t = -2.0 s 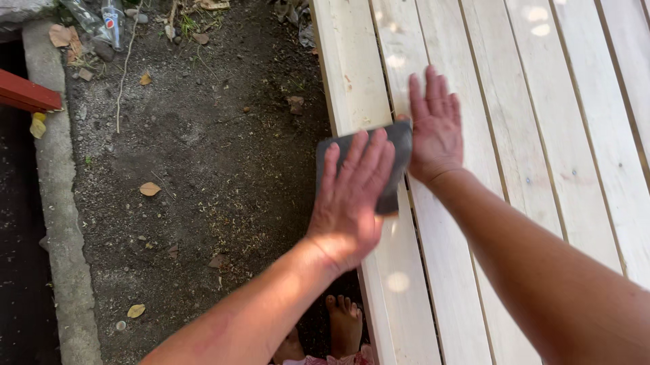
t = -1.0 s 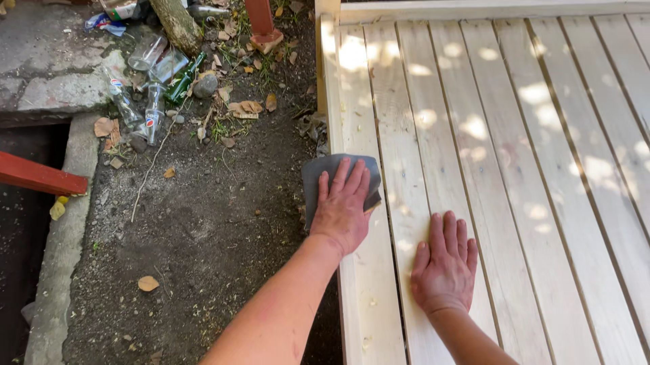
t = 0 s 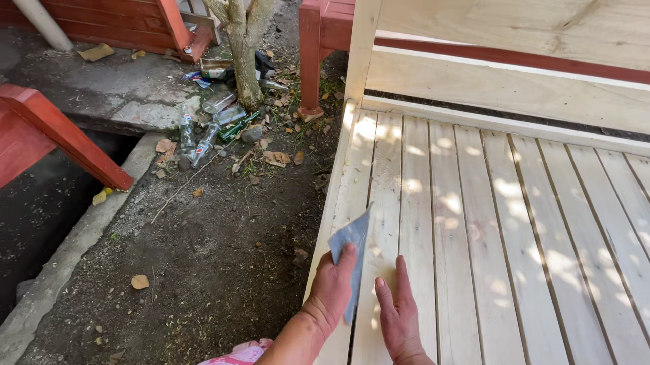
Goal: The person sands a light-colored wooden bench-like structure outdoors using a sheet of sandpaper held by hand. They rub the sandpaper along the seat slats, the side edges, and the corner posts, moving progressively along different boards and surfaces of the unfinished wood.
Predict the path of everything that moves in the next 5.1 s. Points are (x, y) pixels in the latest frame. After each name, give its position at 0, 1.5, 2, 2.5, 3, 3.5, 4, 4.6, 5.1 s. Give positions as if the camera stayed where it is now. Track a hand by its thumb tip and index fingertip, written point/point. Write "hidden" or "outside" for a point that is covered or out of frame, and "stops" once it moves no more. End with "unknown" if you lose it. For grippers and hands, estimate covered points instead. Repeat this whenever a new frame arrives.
dark gray sandpaper sheet: (350, 255) (362, 354) (352, 345) (349, 342) (363, 337) (384, 323) (396, 282) (404, 269) (403, 268)
left hand: (350, 243)/(359, 236) (342, 257)/(339, 249) (337, 246)/(342, 252) (337, 246)/(344, 251) (341, 255)/(337, 246) (332, 276)/(332, 247) (333, 271)/(333, 244) (336, 269)/(334, 243) (338, 276)/(335, 247)
right hand: (380, 282)/(400, 259) (345, 353)/(335, 332) (322, 339)/(318, 332) (323, 336)/(319, 324) (344, 349)/(336, 342) (361, 334)/(355, 306) (380, 309)/(371, 267) (386, 292)/(377, 256) (384, 297)/(379, 255)

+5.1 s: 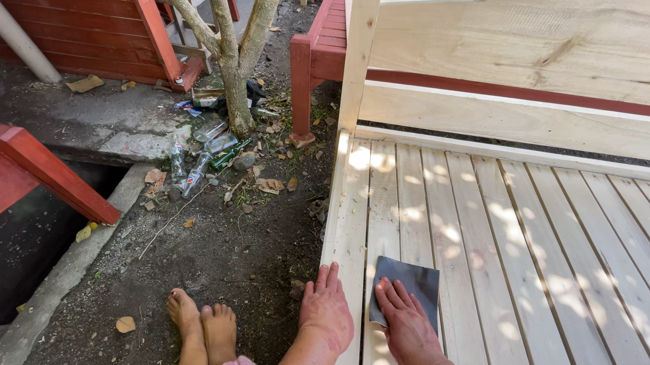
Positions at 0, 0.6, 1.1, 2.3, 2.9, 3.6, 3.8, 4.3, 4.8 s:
dark gray sandpaper sheet: (404, 295) (408, 299) (395, 306) (400, 315) (392, 272) (387, 243) (395, 314) (433, 319) (433, 282)
left hand: (339, 308)/(334, 276) (340, 308)/(333, 276) (339, 297)/(333, 275) (339, 300)/(334, 289) (338, 296)/(334, 282) (339, 296)/(336, 281) (341, 296)/(337, 281) (338, 296)/(333, 280) (334, 296)/(332, 277)
right hand: (387, 327)/(379, 283) (389, 334)/(381, 288) (370, 340)/(366, 297) (384, 331)/(371, 299) (377, 296)/(368, 263) (362, 265)/(363, 238) (372, 328)/(366, 293) (404, 340)/(401, 309) (411, 306)/(406, 272)

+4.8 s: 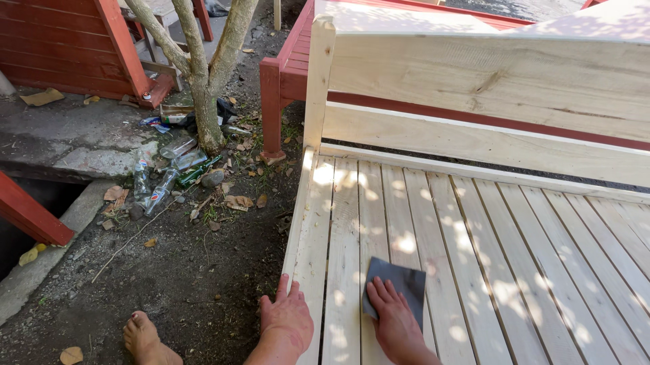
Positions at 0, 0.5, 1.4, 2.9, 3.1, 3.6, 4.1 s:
dark gray sandpaper sheet: (394, 293) (391, 270) (394, 310) (390, 292) (386, 286) (384, 278) (416, 307)
left hand: (298, 310)/(297, 292) (300, 311)/(298, 293) (304, 313)/(300, 302) (313, 321)/(308, 313) (310, 316)/(309, 309) (308, 315)/(309, 307) (306, 317)/(307, 302)
right hand: (375, 318)/(370, 285) (371, 287)/(367, 263) (371, 334)/(368, 301) (374, 315)/(368, 290) (364, 309)/(361, 281) (360, 299)/(360, 277) (391, 326)/(392, 296)

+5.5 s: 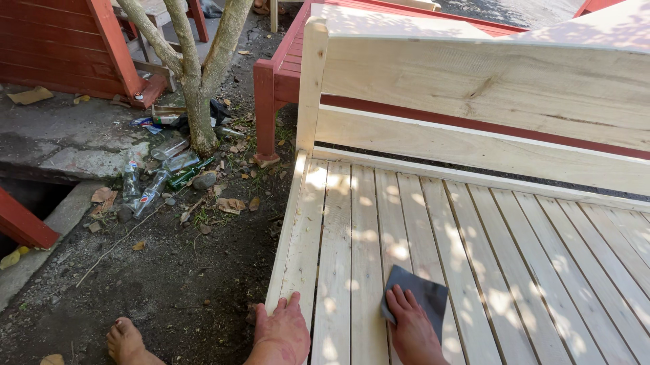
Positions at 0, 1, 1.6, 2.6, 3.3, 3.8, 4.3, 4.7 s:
dark gray sandpaper sheet: (415, 301) (439, 278) (425, 270) (334, 321) (322, 281) (318, 240) (296, 242) (281, 306)
left hand: (293, 324)/(294, 301) (314, 331)/(316, 302) (312, 319)/(313, 306) (292, 283)/(296, 273) (279, 294)/(286, 286) (303, 244)/(308, 242) (280, 222)/(301, 224) (303, 316)/(293, 277)
right hand: (391, 320)/(388, 289) (416, 291)/(415, 268) (397, 285)/(403, 260) (311, 339)/(307, 313) (308, 306)/(298, 278) (336, 234)/(319, 233) (322, 244)/(308, 242) (337, 271)/(346, 254)

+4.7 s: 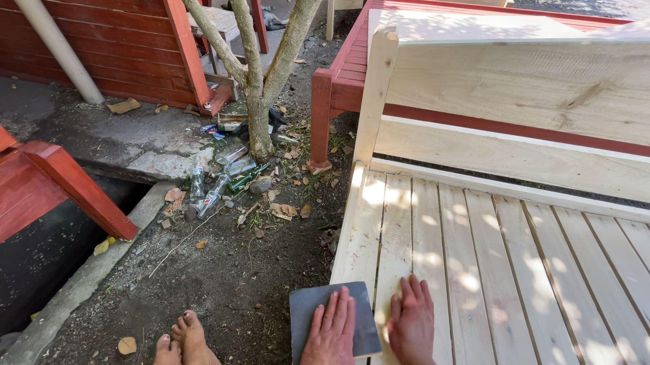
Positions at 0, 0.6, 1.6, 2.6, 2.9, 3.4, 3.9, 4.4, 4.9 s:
dark gray sandpaper sheet: (333, 322) (328, 312) (335, 354) (340, 309) (355, 221) (357, 217) (357, 228) (354, 238) (354, 237)
left hand: (355, 336)/(346, 294) (354, 321)/(353, 288) (365, 355)/(365, 334) (362, 313)/(362, 277) (373, 244)/(370, 219) (368, 237)/(371, 211) (369, 249)/(369, 224) (370, 255)/(370, 228) (368, 251)/(368, 224)
right hand: (394, 292)/(404, 274) (392, 287)/(398, 269) (398, 309)/(402, 287) (399, 303)/(412, 279) (398, 281)/(415, 263) (397, 274)/(422, 261) (397, 290)/(421, 277) (397, 289)/(421, 276) (395, 284)/(420, 271)

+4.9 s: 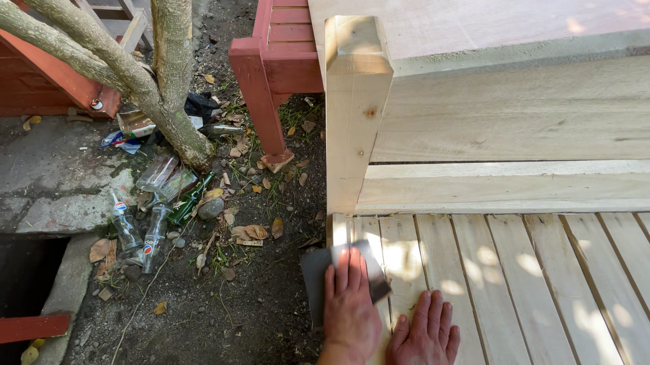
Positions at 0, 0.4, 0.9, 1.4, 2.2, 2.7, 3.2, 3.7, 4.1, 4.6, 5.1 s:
dark gray sandpaper sheet: (343, 280) (349, 331) (359, 340) (344, 326) (340, 228) (342, 234) (344, 236) (340, 320) (339, 276) (344, 282) (341, 273)
left hand: (365, 295)/(357, 257) (365, 328)/(356, 298) (364, 335)/(356, 303) (366, 323)/(361, 298) (351, 245)/(351, 234) (357, 264)/(336, 229) (362, 271)/(350, 233) (365, 327)/(364, 287) (363, 298)/(352, 255) (370, 309)/(359, 266) (365, 300)/(358, 257)

